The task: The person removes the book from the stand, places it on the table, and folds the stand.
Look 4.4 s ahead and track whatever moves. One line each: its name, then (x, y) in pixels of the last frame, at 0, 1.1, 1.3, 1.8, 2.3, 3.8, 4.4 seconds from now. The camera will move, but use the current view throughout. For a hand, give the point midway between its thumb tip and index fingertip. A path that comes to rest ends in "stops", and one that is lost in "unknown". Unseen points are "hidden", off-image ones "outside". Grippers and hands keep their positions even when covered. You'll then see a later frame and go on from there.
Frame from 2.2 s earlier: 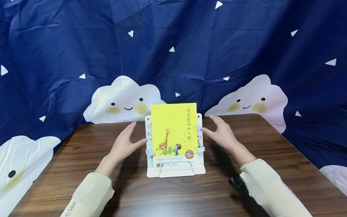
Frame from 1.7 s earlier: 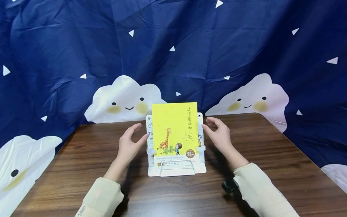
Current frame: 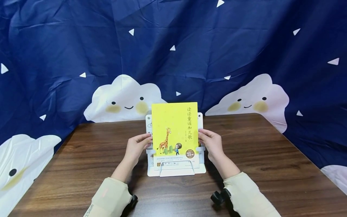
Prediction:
yellow book with giraffe cover: (176, 134) (175, 134) (176, 134) (176, 131) (177, 126) (183, 110) (198, 112)
left hand: (155, 136) (157, 138) (157, 138) (158, 134) (157, 129) (162, 115) (175, 116)
right hand: (202, 131) (202, 131) (202, 131) (202, 127) (203, 122) (212, 106) (230, 109)

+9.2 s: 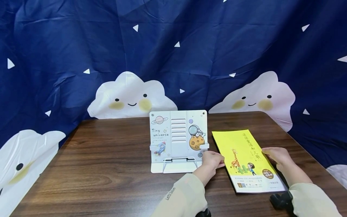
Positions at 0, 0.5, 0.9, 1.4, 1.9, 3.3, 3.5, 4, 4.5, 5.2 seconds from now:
left hand: (227, 157) (225, 158) (224, 157) (226, 158) (225, 157) (184, 129) (175, 126) (156, 126) (152, 130) (155, 135)

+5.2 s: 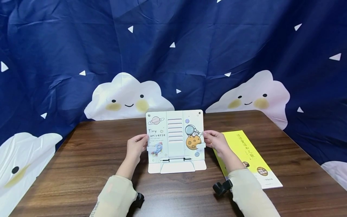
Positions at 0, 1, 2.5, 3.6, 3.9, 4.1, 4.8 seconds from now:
left hand: (152, 135) (153, 137) (153, 141) (156, 149) (157, 151) (158, 153) (164, 161)
right hand: (206, 133) (205, 134) (202, 129) (198, 125) (198, 125) (197, 124) (193, 123)

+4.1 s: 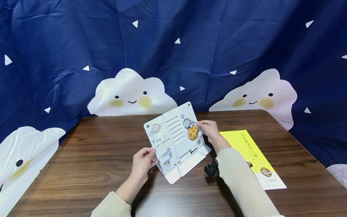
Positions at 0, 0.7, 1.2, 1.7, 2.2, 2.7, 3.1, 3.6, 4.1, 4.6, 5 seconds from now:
white space-themed folding book stand: (177, 141) (178, 143) (178, 145) (178, 147) (179, 148) stops
left hand: (160, 151) (166, 159) (171, 163) (176, 166) (181, 167) (185, 169) (188, 169) (189, 169) (191, 169) (188, 169) (179, 162)
right hand: (200, 123) (196, 121) (194, 121) (191, 121) (187, 121) (185, 121) (183, 121) (182, 121) (181, 121) (183, 117) (187, 117)

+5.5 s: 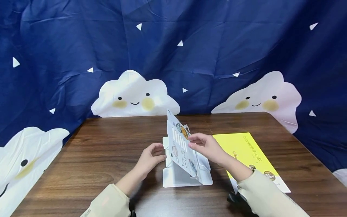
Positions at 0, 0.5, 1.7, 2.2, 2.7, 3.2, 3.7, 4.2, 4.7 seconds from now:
white space-themed folding book stand: (183, 151) (183, 151) (182, 150) (182, 151) (184, 150) (186, 151) (190, 152) (192, 152) (193, 152)
left hand: (169, 151) (173, 150) (179, 152) (179, 152) (178, 151) (176, 151) (176, 151) (176, 151) (181, 152)
right hand: (192, 141) (190, 157) (190, 165) (190, 165) (192, 165) (196, 164) (200, 163) stops

